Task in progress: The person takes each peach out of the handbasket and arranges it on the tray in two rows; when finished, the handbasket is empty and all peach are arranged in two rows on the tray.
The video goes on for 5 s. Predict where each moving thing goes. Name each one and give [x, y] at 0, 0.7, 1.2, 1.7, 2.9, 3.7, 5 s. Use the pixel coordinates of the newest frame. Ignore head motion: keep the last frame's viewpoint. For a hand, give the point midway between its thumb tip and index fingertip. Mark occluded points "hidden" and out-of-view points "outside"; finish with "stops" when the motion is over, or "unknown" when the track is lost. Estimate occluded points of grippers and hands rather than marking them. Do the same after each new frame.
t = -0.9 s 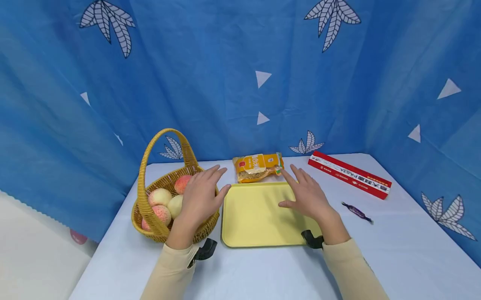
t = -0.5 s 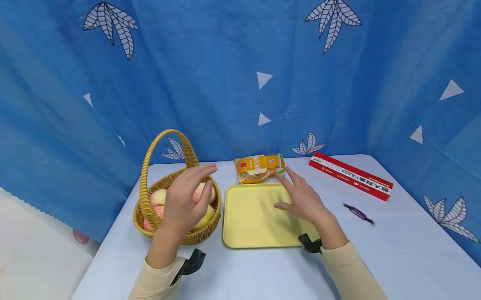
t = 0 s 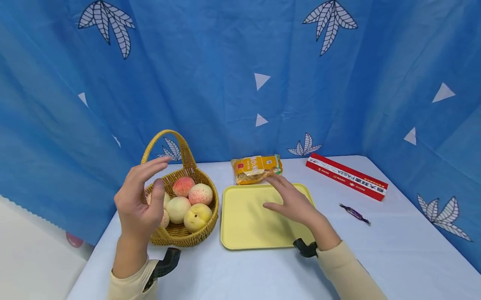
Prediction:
pink speckled peach: [201, 195] [201, 195] [201, 195] [201, 195] [201, 196] [201, 192] [217, 184]
left hand: [159, 171] [118, 164] [119, 170] [129, 180] unknown
right hand: [263, 193] [239, 188] [220, 191] [207, 192] [197, 195] [199, 191] [217, 181]

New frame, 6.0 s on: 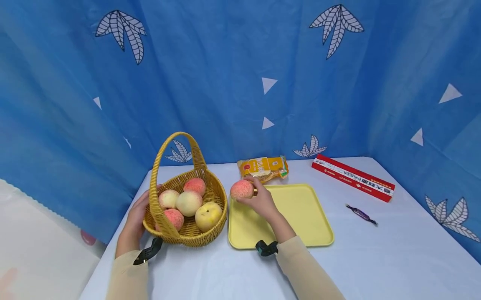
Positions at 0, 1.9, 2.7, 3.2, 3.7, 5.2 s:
yellow peach with pink blush: [209, 216] [209, 216] [209, 216] [208, 217] [208, 217] [212, 202]
right hand: [240, 189] [240, 184] [205, 211] [200, 214] [200, 216] [210, 195]

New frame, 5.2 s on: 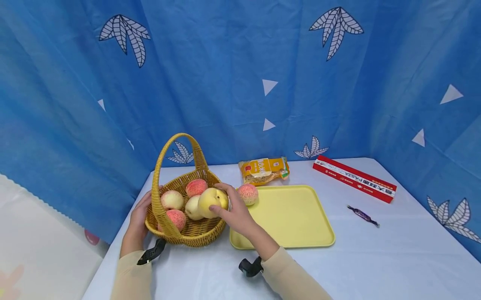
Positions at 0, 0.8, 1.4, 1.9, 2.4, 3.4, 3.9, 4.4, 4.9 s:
yellow peach with pink blush: [213, 203] [238, 186] [252, 180] [261, 179] [268, 183] [271, 189] [271, 192] stops
right hand: [210, 196] [239, 177] [258, 175] [271, 175] [273, 176] [272, 187] [273, 191] [272, 193] [272, 188]

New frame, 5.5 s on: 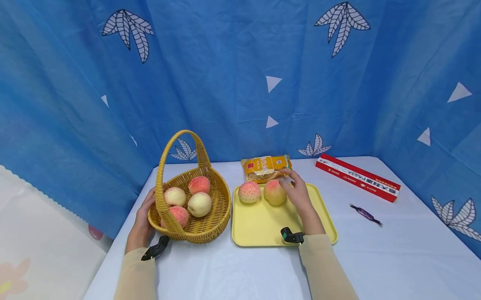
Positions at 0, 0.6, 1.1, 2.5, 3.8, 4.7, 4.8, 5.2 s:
right hand: [280, 176] [269, 172] [244, 179] [201, 198] [198, 205] [197, 200] [198, 200] [203, 202]

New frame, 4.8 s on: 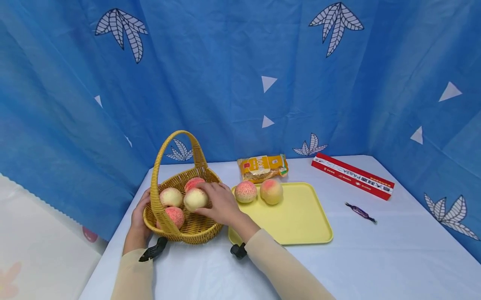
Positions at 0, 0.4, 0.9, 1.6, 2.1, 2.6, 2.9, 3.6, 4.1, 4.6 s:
pale cream peach with pink top: [195, 199] [200, 202] [209, 199] [227, 192] [242, 183] [254, 179] [266, 176] [284, 175] [293, 175] [299, 180]
right hand: [194, 200] [199, 202] [208, 200] [227, 191] [241, 183] [254, 177] [265, 173] [282, 169] [291, 169] [295, 172]

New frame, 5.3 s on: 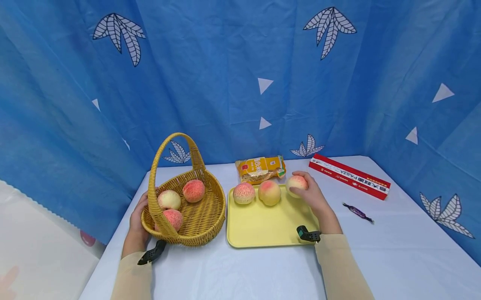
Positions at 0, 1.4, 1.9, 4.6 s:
right hand: [293, 181] [288, 187] [290, 188] [256, 175]

